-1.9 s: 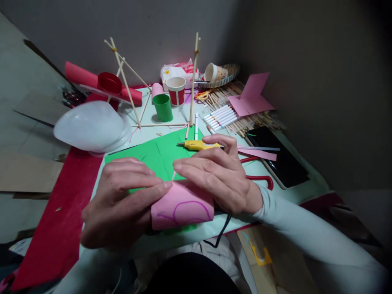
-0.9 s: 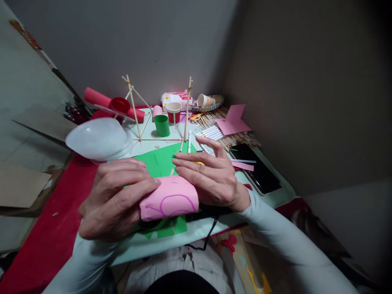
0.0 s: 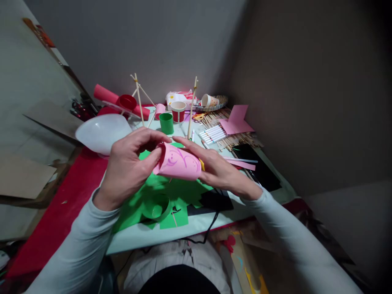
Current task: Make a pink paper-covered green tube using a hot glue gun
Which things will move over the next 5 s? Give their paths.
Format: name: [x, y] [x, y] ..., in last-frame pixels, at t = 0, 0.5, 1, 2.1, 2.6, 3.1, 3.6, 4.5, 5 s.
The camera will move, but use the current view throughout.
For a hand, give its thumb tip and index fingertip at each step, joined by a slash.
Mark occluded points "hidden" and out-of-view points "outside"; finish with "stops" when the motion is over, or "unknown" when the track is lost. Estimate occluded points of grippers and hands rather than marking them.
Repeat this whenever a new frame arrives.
pink paper sleeve with purple drawings: [179, 163] [147, 171] [148, 197] [156, 204] [163, 203] [171, 204] [172, 201] [189, 203] [187, 203]
green paper tube: [159, 208] [159, 208] [159, 208] [151, 212] [157, 211] [163, 210] [169, 206] [178, 204] [173, 209]
left hand: [165, 148]/[170, 145] [135, 156]/[135, 164] unknown
right hand: [185, 173]/[173, 140] [174, 205]/[151, 172] [156, 215]/[149, 218] [168, 211]/[164, 215] [176, 215]/[172, 215] [181, 219]/[181, 219] [177, 215]/[177, 195] [191, 202]/[192, 201] [189, 203]/[191, 202]

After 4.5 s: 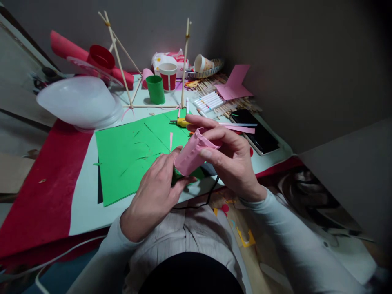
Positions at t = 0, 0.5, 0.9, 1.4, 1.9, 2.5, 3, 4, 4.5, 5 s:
pink paper sleeve with purple drawings: [194, 153] [192, 154] [191, 155] [192, 153] [190, 156] [182, 172] [186, 170] [182, 166] [165, 148] [168, 144]
green paper tube: [178, 171] [174, 174] [174, 172] [176, 171] [175, 171] [181, 167] [186, 166] [180, 162] hidden hidden
left hand: [191, 174]/[186, 153] [180, 179]/[179, 146] [182, 174]/[184, 151] [185, 173]/[186, 149] [185, 172]/[190, 152] [177, 179]/[176, 157] [174, 183]/[180, 163] [179, 178]/[180, 172] [153, 155]/[146, 159] [148, 140]/[151, 144]
right hand: [196, 152]/[198, 150] [194, 153]/[197, 152] [194, 154]/[196, 153] [197, 155]/[196, 154] [192, 167]/[189, 163] [174, 198]/[165, 150] [172, 188]/[174, 142] [207, 178]/[202, 130] [184, 173]/[183, 140] [177, 165]/[176, 134]

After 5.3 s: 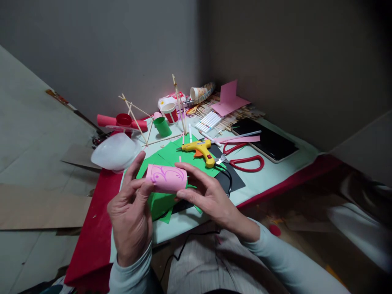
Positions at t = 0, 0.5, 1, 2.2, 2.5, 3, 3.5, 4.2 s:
pink paper sleeve with purple drawings: [167, 179] [161, 175] [153, 181] [137, 186] [138, 190] [139, 195] [143, 191] [144, 200]
green paper tube: hidden [148, 166] [141, 171] hidden hidden hidden [146, 178] hidden
left hand: [153, 178]/[156, 186] [164, 185]/[147, 160] [162, 187]/[151, 174] [110, 186]/[135, 178] [109, 197]/[135, 182] [119, 212]/[128, 187] [113, 187]/[139, 175] [124, 216]/[135, 192]
right hand: [174, 195]/[172, 166] [178, 177]/[166, 172] [171, 186]/[162, 174] [139, 177]/[145, 184] [140, 173]/[158, 194] [139, 174]/[165, 194] [145, 191]/[163, 205] [144, 186]/[171, 204]

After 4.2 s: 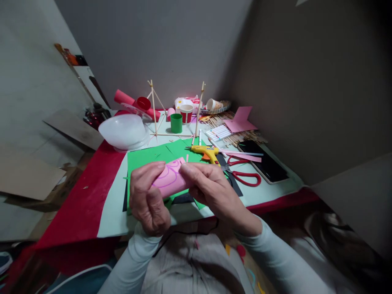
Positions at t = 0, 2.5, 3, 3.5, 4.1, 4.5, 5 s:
pink paper sleeve with purple drawings: [170, 178] [186, 126] [188, 125] [188, 125] [186, 124] [180, 123] [183, 112]
green paper tube: hidden hidden [188, 118] [188, 118] [183, 118] [178, 117] [178, 114]
right hand: [180, 165]/[196, 188] [180, 128]/[179, 120] [206, 122]/[200, 111] [233, 123]/[227, 121] [228, 132]/[222, 134] stops

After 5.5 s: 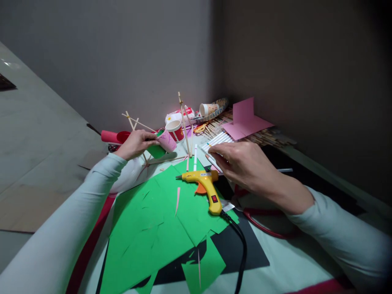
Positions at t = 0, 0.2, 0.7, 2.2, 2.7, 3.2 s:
pink paper sleeve with purple drawings: [167, 140] [171, 146] [171, 144] [124, 191] [130, 199] [128, 202]
green paper tube: [160, 134] [167, 140] [166, 139] [158, 187] [158, 194] [152, 197]
left hand: [160, 144]/[161, 144] [165, 146]/[165, 141] [164, 145]/[165, 138] [124, 201]/[127, 188] [130, 218]/[129, 199] [125, 203]/[129, 204]

